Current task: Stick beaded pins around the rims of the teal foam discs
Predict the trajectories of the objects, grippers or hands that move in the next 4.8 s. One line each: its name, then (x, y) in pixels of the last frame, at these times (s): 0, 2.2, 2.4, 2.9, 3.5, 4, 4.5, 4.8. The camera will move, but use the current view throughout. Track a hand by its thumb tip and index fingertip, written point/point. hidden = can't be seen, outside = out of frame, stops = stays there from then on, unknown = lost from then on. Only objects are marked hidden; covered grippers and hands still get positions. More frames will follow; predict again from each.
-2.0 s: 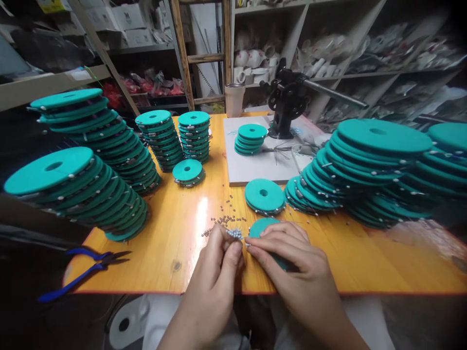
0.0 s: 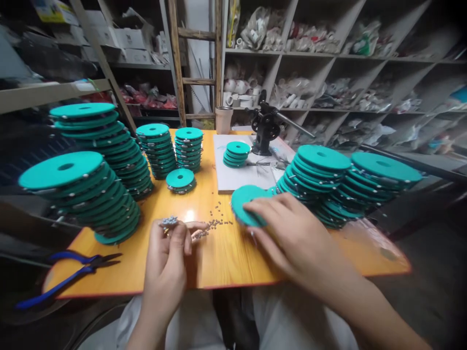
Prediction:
bunch of beaded pins: (169, 223) (218, 232) (225, 237) (213, 233) (217, 233) (211, 235) (198, 229) (186, 234)
teal foam disc: (252, 206) (250, 196) stops
teal foam disc: (180, 178) (259, 250) (258, 248) (254, 244) (254, 244) (254, 248) (266, 246) (259, 211)
left hand: (187, 223)/(181, 237) (225, 238)/(223, 249) (228, 242)/(225, 254) (223, 235)/(216, 253) (222, 239)/(217, 258) (218, 238)/(218, 252) (212, 232)/(208, 237) (206, 235)/(209, 236)
right hand: (256, 228)/(246, 214) (238, 239)/(236, 244) (232, 240)/(230, 241) (240, 239)/(234, 243) (240, 243)/(235, 245) (246, 255)/(244, 263) (264, 266)/(259, 249) (259, 229)/(256, 217)

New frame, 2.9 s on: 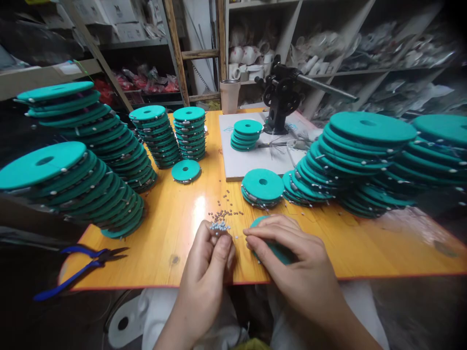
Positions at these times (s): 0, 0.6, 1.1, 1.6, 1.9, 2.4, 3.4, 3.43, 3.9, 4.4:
bunch of beaded pins: (220, 227) (224, 227) (218, 229) (201, 223) (188, 229) (184, 233) (199, 257) (203, 257) (234, 228) (225, 217)
teal foam disc: (269, 240) (269, 240) (269, 243) (283, 239) (274, 201) (264, 177) stops
teal foam disc: (186, 170) (186, 170) (186, 170) (186, 170) (186, 170) (176, 174) (244, 248) (252, 252) (282, 245) (278, 249)
left hand: (230, 230)/(224, 249) (230, 234)/(226, 254) (225, 233)/(226, 247) (217, 227)/(214, 231) (210, 230)/(214, 231) (195, 233)/(208, 235) (227, 252)/(231, 260) (230, 252)/(234, 261) (252, 233)/(251, 244) (238, 228)/(238, 229)
right hand: (251, 235)/(244, 239) (251, 238)/(245, 241) (259, 251)/(257, 260) (280, 262)/(274, 244) (276, 224)/(271, 210) (197, 178)/(181, 173) (243, 256)/(236, 230) (248, 260)/(241, 232) (302, 266)/(277, 250) (265, 240)/(255, 243)

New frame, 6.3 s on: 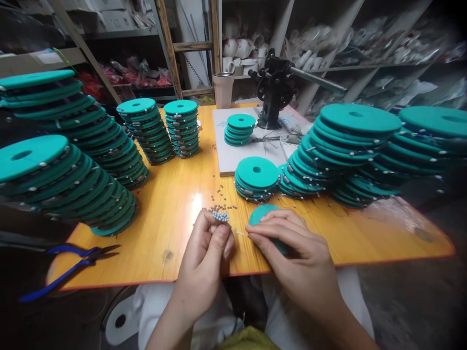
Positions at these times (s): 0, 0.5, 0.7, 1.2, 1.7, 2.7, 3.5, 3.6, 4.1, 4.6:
bunch of beaded pins: (220, 217) (226, 216) (237, 220) (183, 213) (191, 216) (144, 217) (217, 228) (203, 221) (230, 225) (221, 223)
teal foam disc: (269, 228) (267, 230) (266, 230) (273, 233) (276, 194) (263, 167) stops
teal foam disc: (181, 107) (181, 107) (181, 107) (181, 107) (181, 107) (192, 138) (267, 228) (269, 233) (267, 230) (274, 236)
left hand: (226, 220)/(222, 237) (229, 223)/(226, 240) (236, 226)/(237, 239) (199, 213)/(197, 226) (206, 217)/(203, 225) (157, 215)/(172, 216) (231, 234)/(235, 240) (233, 229)/(232, 228) (239, 234)/(240, 242) (236, 231)/(233, 247)
right hand: (254, 232)/(248, 234) (251, 234)/(245, 235) (250, 234)/(244, 232) (267, 254)/(263, 257) (270, 222)/(264, 201) (174, 158)/(169, 130) (260, 248)/(256, 218) (263, 251)/(259, 221) (262, 250)/(258, 221) (278, 259)/(267, 230)

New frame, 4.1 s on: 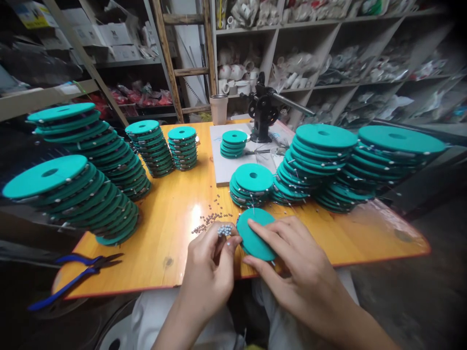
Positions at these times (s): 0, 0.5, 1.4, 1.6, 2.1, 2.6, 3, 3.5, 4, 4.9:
bunch of beaded pins: (225, 230) (217, 229) (215, 219) (220, 223) (208, 215) (201, 212) (200, 214) (200, 214) (201, 213) (216, 221)
teal foam disc: (258, 233) (264, 239) (257, 241) (255, 241) (253, 239) (248, 242) (252, 242) (252, 243) (253, 243) (249, 240)
left hand: (233, 238)/(235, 246) (230, 235)/(229, 251) (219, 227)/(219, 240) (222, 229)/(226, 238) (217, 220)/(213, 236) (210, 216)/(213, 222) (209, 217)/(206, 233) (211, 217)/(207, 233) (210, 219)/(207, 234) (218, 228)/(219, 242)
right hand: (253, 252)/(248, 224) (267, 259)/(256, 232) (236, 224)/(233, 230) (234, 222)/(229, 223) (231, 230)/(228, 237) (226, 234)/(222, 241) (229, 233)/(227, 239) (229, 234)/(228, 237) (230, 234)/(228, 237) (229, 229)/(225, 231)

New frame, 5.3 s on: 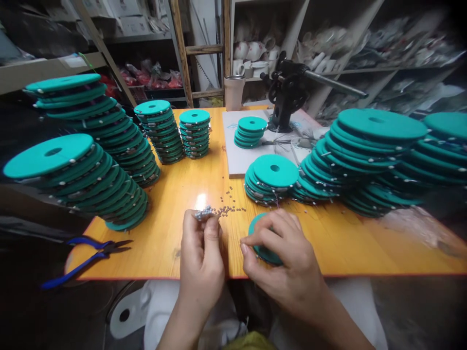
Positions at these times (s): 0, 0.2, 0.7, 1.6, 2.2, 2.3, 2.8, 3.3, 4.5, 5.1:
bunch of beaded pins: (204, 213) (193, 207) (186, 209) (181, 211) (192, 226) (205, 233) (204, 213) (217, 211) (217, 211) (224, 214)
teal foam disc: (269, 239) (271, 253) (279, 230) (273, 162) stops
teal foam disc: (194, 117) (194, 117) (194, 117) (191, 111) (253, 227) (258, 232) (278, 240) (269, 244) (265, 242) (264, 243)
left hand: (213, 214)/(208, 228) (209, 209)/(205, 220) (206, 212)/(206, 216) (193, 211)/(205, 217) (227, 230)/(227, 230) (229, 231)/(232, 236) (233, 221)/(228, 226) (226, 217)/(225, 230) (225, 217)/(221, 234) (228, 220)/(227, 231)
right hand: (251, 241)/(250, 250) (264, 256)/(261, 235) (281, 257)/(265, 229) (198, 129)/(180, 113) (245, 246)/(233, 224) (247, 248)/(238, 221) (296, 261)/(273, 248) (245, 225)/(241, 231) (251, 217)/(244, 221) (244, 223)/(237, 222)

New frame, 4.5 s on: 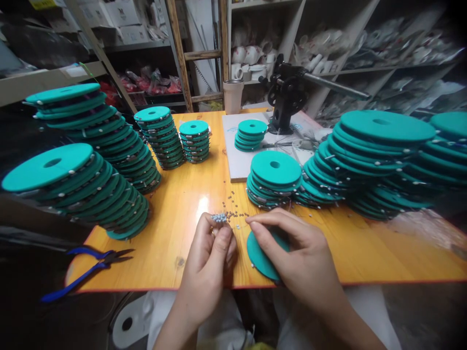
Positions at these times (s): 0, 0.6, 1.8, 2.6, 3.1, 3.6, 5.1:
bunch of beaded pins: (220, 219) (226, 221) (177, 221) (175, 224) (178, 223) (162, 241) hidden
teal foam disc: (270, 252) (269, 253) (272, 252) (277, 161) stops
teal foam disc: (193, 127) (193, 127) (193, 127) (193, 127) (192, 127) (241, 213) (273, 261)
left hand: (228, 225)/(225, 243) (231, 228)/(230, 239) (206, 219)/(207, 231) (198, 220)/(200, 234) (188, 221)/(200, 234) (194, 235)/(200, 227) unknown
right hand: (254, 225)/(248, 229) (247, 230)/(241, 230) (268, 258)/(271, 274) (294, 184)/(294, 172) (193, 136)/(184, 129) (226, 236)/(212, 207) (250, 239)/(247, 250)

